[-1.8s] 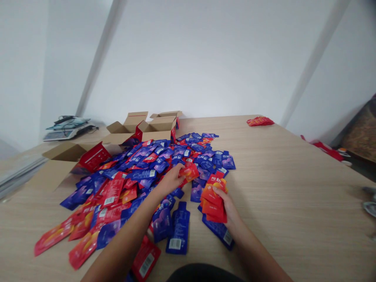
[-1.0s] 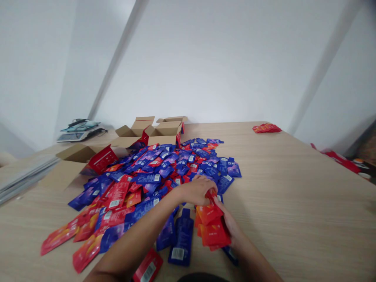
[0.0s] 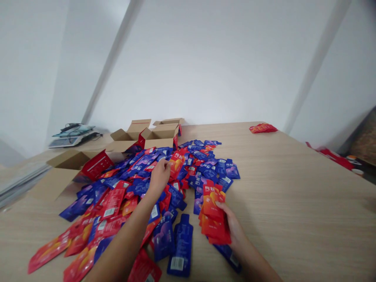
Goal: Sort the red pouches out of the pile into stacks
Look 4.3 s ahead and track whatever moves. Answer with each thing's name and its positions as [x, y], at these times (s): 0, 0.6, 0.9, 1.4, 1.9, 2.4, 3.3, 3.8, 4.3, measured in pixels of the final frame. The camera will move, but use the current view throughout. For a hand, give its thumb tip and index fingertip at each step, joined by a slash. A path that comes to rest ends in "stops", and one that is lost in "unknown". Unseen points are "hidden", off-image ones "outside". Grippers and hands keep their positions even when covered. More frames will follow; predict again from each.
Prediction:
stack of red pouches: [214, 214] [215, 217] [228, 204] [248, 202] [243, 199] [244, 198] [244, 200] [246, 196] [246, 197]
red pouch: [176, 165] [215, 201] [229, 191] hidden hidden hidden hidden hidden hidden
left hand: [172, 165]/[173, 168] [210, 197]/[206, 191] [229, 196]/[223, 177] [248, 202]/[243, 179] [248, 207]/[239, 184] [249, 217]/[239, 181] [253, 220]/[233, 179] [252, 212]/[239, 184] unknown
right hand: [215, 203]/[207, 208] [217, 201]/[214, 194] [231, 196]/[240, 179] [248, 207]/[251, 185] [244, 209]/[244, 190] [250, 195]/[247, 181] [256, 183]/[248, 179] [267, 182]/[251, 176] [259, 181]/[246, 180]

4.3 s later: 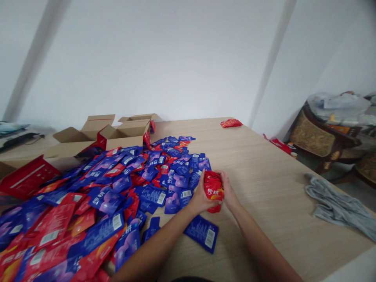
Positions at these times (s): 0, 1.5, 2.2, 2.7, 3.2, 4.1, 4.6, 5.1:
stack of red pouches: [214, 190] [216, 192] [214, 205] [214, 203] [217, 197] [216, 193] stops
right hand: [224, 173]/[214, 174] [222, 180]/[219, 177] [216, 185]/[216, 179] unknown

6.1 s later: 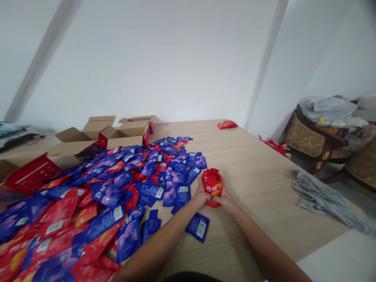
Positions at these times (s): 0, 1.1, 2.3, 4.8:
stack of red pouches: [212, 186] [213, 185] [205, 150] [207, 124]
right hand: [211, 198]/[215, 174] [211, 195]/[216, 172] [202, 148]/[203, 150] [210, 124]/[209, 123]

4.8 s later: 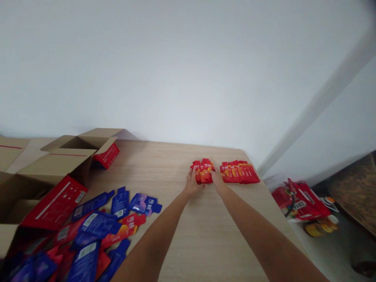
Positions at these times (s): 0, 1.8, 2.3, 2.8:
stack of red pouches: [239, 172] [236, 170] [242, 188] [246, 201]
left hand: [207, 185]/[194, 167] [235, 175]/[234, 171] unknown

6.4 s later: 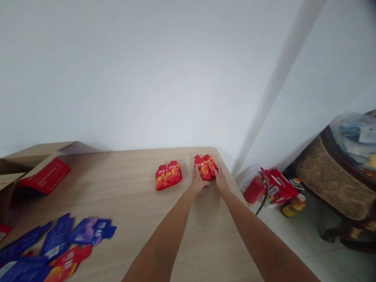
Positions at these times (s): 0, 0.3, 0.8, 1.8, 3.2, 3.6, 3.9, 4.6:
left hand: [209, 185]/[196, 165] [208, 177]/[198, 162] [206, 175]/[198, 164] [205, 176]/[198, 162] [197, 176]/[196, 162] [197, 176]/[195, 162] [197, 176]/[194, 163] [200, 236]/[196, 211]
right hand: [216, 169]/[215, 163] [214, 170]/[213, 164] [213, 175]/[213, 167] [214, 176]/[215, 166] [217, 177]/[218, 166] [216, 178]/[218, 166] [217, 178]/[218, 166] [210, 211]/[211, 197]

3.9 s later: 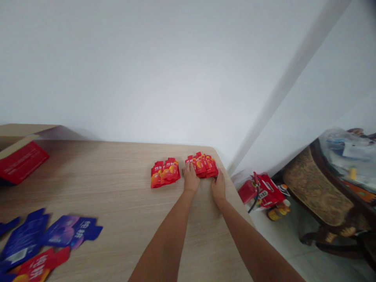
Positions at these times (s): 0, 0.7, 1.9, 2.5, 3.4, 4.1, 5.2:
stack of red pouches: [165, 172] [165, 172] [163, 176] [161, 175] [157, 174] [155, 173] [119, 199]
left hand: [194, 176]/[193, 162] [196, 241]/[193, 214] [158, 208]/[164, 200] [159, 203]/[164, 196] [158, 201]/[164, 192] [160, 200]/[163, 188] unknown
right hand: [215, 180]/[217, 167] [208, 214]/[210, 199] [164, 206]/[161, 200] [165, 202]/[161, 196] [166, 195]/[163, 189] [165, 194]/[163, 185] outside

